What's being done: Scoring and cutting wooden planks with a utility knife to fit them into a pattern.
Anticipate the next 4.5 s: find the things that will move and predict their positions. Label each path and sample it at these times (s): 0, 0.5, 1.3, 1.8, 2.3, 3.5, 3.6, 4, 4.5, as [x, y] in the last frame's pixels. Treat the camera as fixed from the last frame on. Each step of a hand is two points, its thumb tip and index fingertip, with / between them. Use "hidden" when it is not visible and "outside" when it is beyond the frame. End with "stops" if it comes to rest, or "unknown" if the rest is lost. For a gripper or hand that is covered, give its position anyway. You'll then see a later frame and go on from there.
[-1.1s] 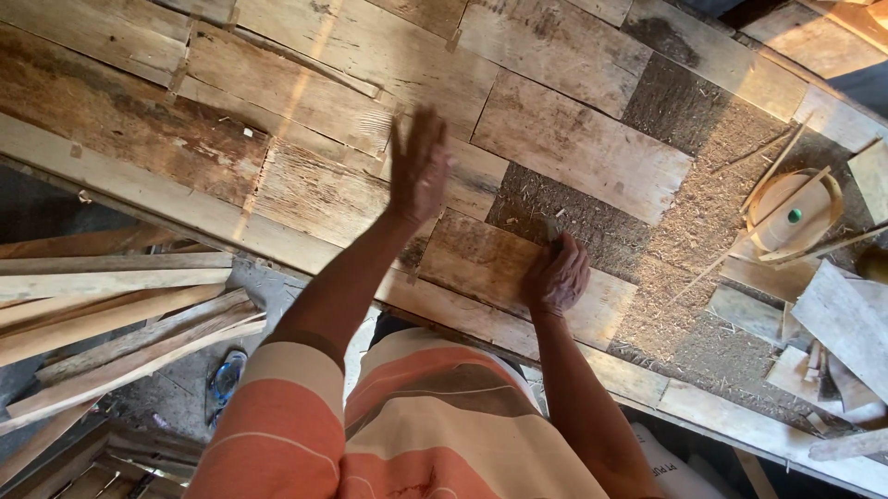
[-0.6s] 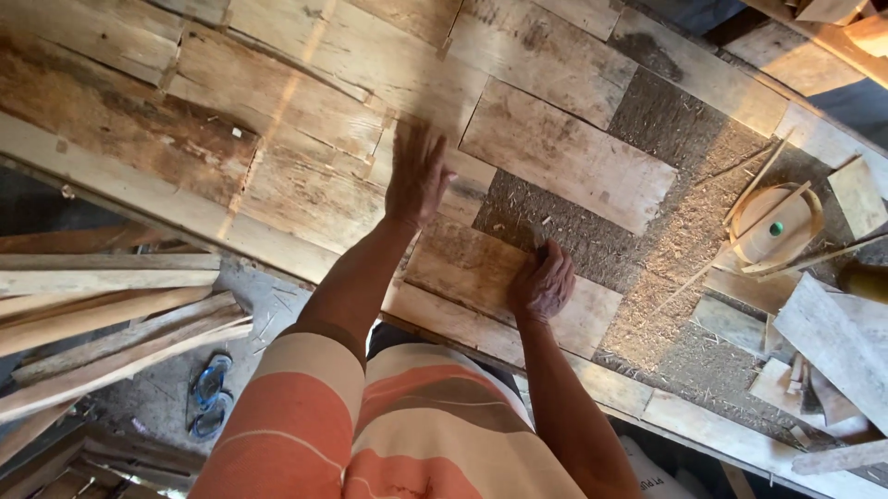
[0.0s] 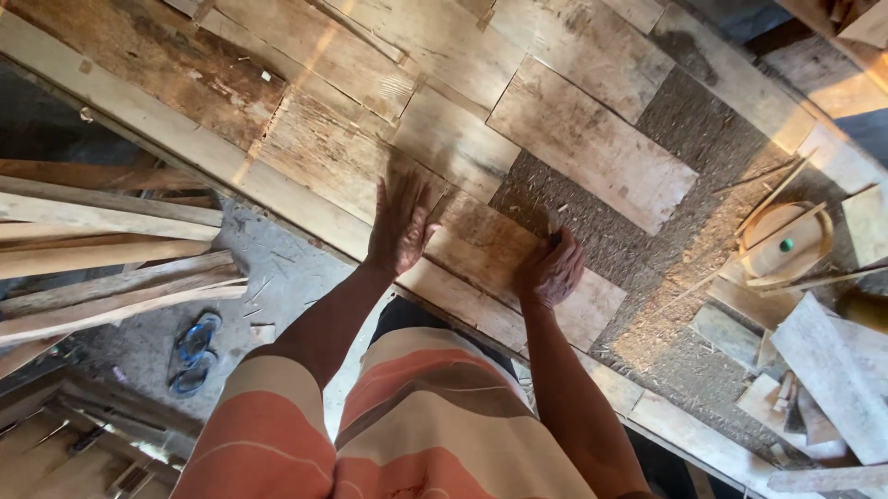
red utility knife: [554, 236] [556, 223] [610, 342] [605, 338] [681, 381] [853, 440] [874, 447] [687, 348] [644, 324]
long wide pale wooden plank: [837, 374] [837, 374] [837, 374] [837, 374] [837, 374] hidden hidden [784, 340] [633, 262]
left hand: [438, 220]/[425, 179] [442, 205]/[435, 159] [494, 291]/[499, 234] [495, 300]/[509, 242] [515, 301]/[515, 247] [527, 291]/[525, 257] [534, 287]/[529, 253] [591, 263]/[592, 255] [488, 194]/[491, 184]
right hand: [547, 237]/[563, 228] [547, 235]/[563, 220] [603, 345]/[612, 342] [595, 339]/[610, 337] [738, 367]/[744, 366] unknown

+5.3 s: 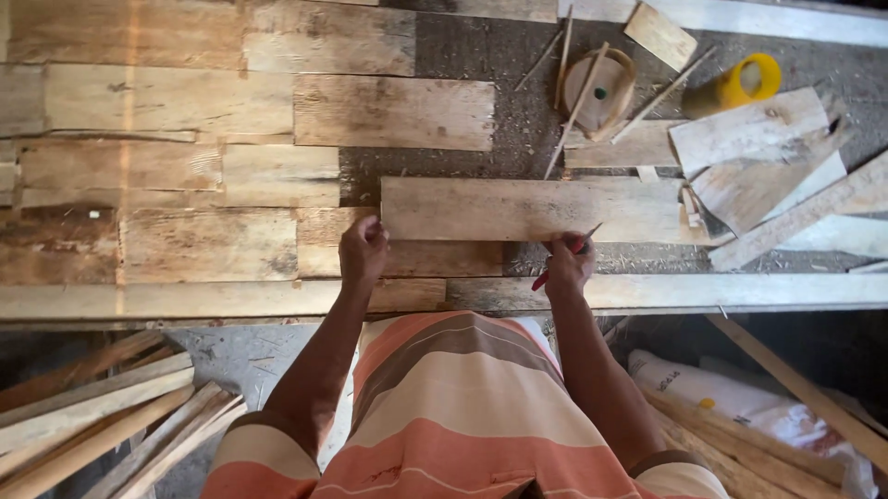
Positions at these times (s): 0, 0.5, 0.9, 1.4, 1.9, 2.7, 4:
red utility knife: [569, 255] [620, 270] [627, 271] [747, 234] [681, 230] [583, 268] [794, 237]
long wide pale wooden plank: [536, 209] [612, 218] [626, 220] [780, 177] [691, 166] [580, 216] [834, 153]
left hand: [382, 230]/[379, 222] [469, 258]/[464, 247] [478, 264]/[475, 251] [429, 255]/[426, 250] [428, 250]/[425, 246] [439, 255]/[436, 248] [413, 262]/[414, 261]
right hand: [558, 234]/[565, 235] [627, 244]/[658, 248] [633, 246]/[650, 246] [788, 216]/[783, 211] [697, 197]/[695, 200] [578, 244]/[586, 244] [814, 211]/[825, 209]

